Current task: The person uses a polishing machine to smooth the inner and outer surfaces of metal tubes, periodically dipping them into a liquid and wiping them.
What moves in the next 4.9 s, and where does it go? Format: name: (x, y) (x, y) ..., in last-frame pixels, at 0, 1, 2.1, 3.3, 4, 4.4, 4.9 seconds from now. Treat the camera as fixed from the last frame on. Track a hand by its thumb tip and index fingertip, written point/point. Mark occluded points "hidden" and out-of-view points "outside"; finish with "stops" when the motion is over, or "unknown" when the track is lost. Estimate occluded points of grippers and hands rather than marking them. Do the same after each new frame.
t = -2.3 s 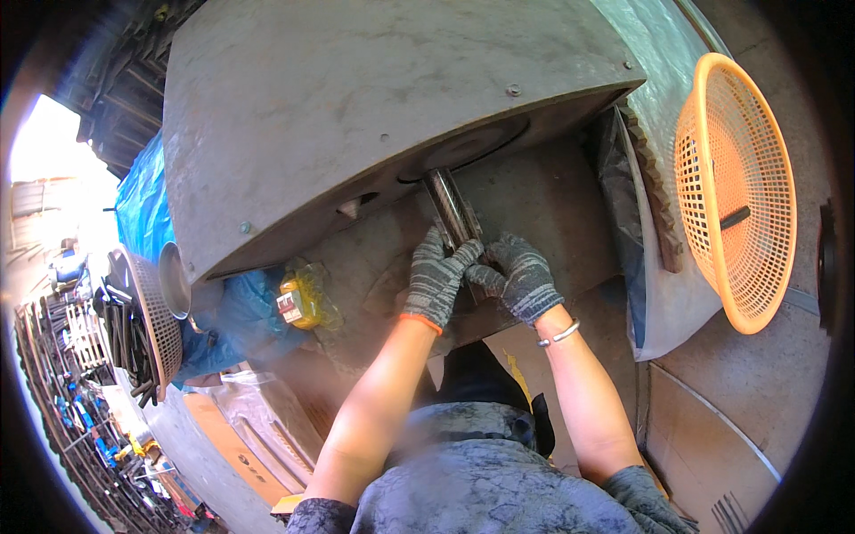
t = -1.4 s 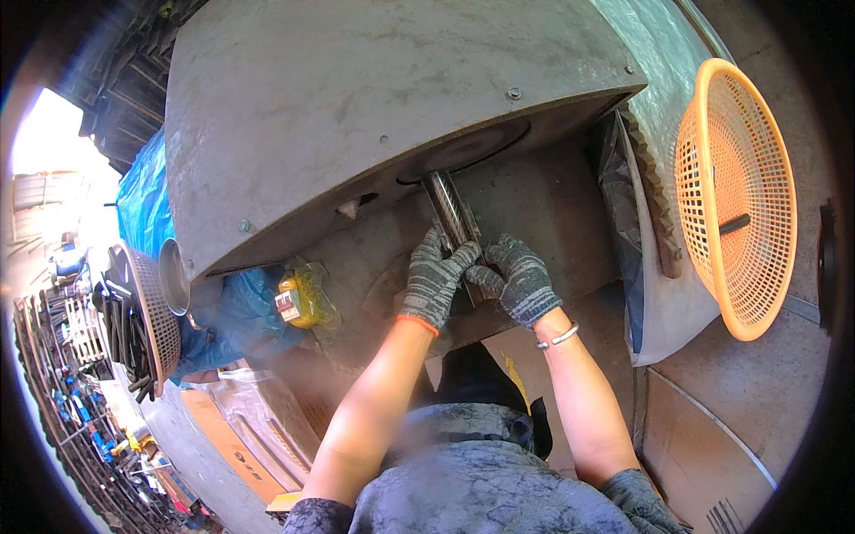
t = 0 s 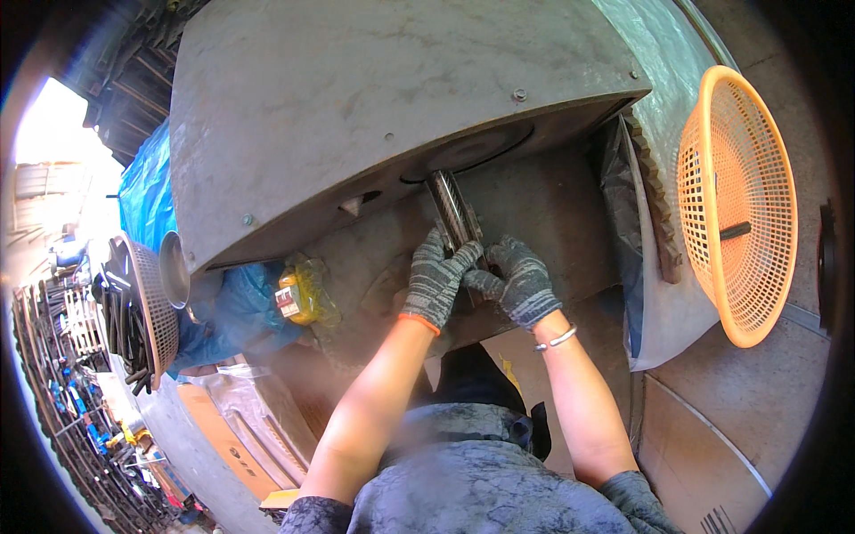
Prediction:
dark metal tube: (453, 214) (453, 215) (456, 220) (383, 238) (490, 199) stops
left hand: (474, 246)/(469, 228) (477, 246)/(470, 228) (459, 245)/(434, 222) (384, 239)/(400, 236) (501, 215)/(507, 212) (493, 197)/(502, 199) (490, 189)/(502, 190)
right hand: (468, 277)/(484, 260) (464, 279)/(483, 262) (459, 270)/(480, 238) (395, 284)/(404, 250) (497, 254)/(510, 224) (495, 236)/(502, 210) (496, 234)/(495, 214)

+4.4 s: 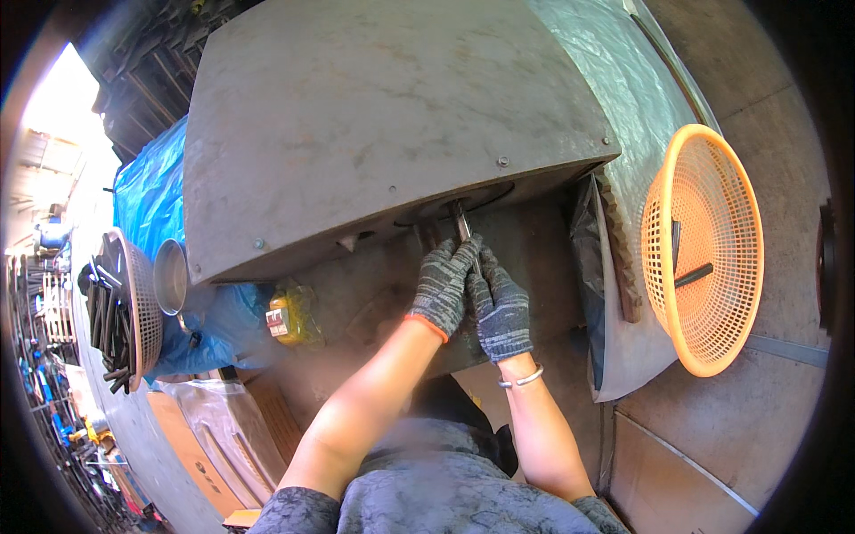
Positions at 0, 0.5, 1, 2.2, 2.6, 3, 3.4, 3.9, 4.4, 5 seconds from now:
dark metal tube: (468, 239) (469, 241) (451, 295) (233, 370) (223, 382) (189, 398) (182, 394) (184, 379) (209, 371) (231, 368)
small dark plug with blue ring: hidden hidden hidden (198, 338) (198, 338) (213, 333) (171, 389) (179, 396) (222, 414) (242, 415)
left hand: (474, 243)/(481, 245) (472, 236)/(482, 237) (447, 279)/(452, 261) (205, 364)/(202, 342) (205, 379)/(207, 363) (196, 403)/(184, 386) (195, 392)/(180, 376) (207, 401)/(183, 366) (189, 344)/(196, 336) (211, 340)/(221, 336)
right hand: (473, 277)/(480, 255) (473, 276)/(473, 257) (461, 339)/(465, 328) (268, 403)/(266, 387) (251, 398)/(247, 379) (219, 326)/(216, 317) (186, 390)/(177, 375) (196, 400)/(194, 380) (241, 422)/(238, 399) (257, 418)/(254, 392)

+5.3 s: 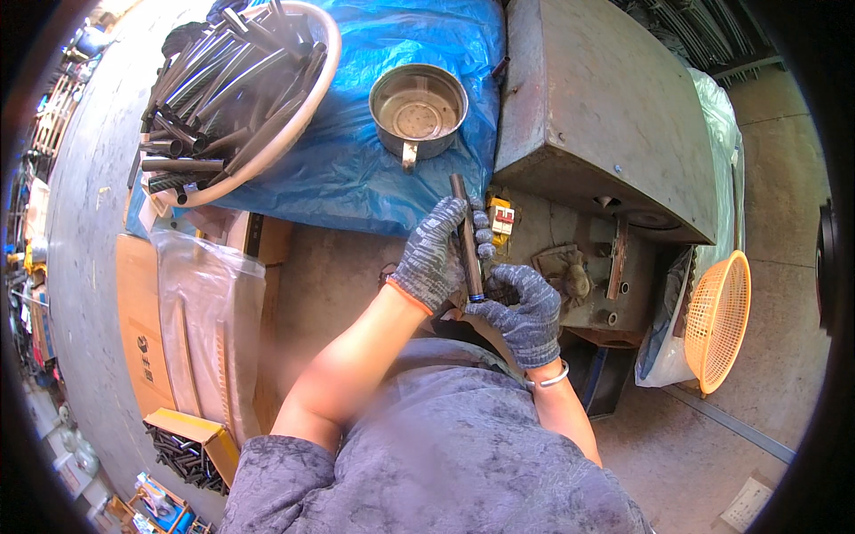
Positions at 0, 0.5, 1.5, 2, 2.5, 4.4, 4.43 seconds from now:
dark metal tube: (468, 236) (467, 239) (467, 237) (463, 232) (469, 229) (719, 359) (720, 355)
left hand: (460, 202)/(477, 206) (459, 199)/(480, 207) (463, 207)/(481, 212) (454, 202)/(476, 201) (464, 208)/(477, 203) (540, 319)/(570, 293) (540, 322)/(567, 293)
right hand: (475, 306)/(495, 276) (471, 309)/(488, 282) (469, 308)/(485, 283) (472, 298)/(478, 282) (475, 297)/(475, 281) (716, 371)/(714, 374) (716, 368)/(715, 372)

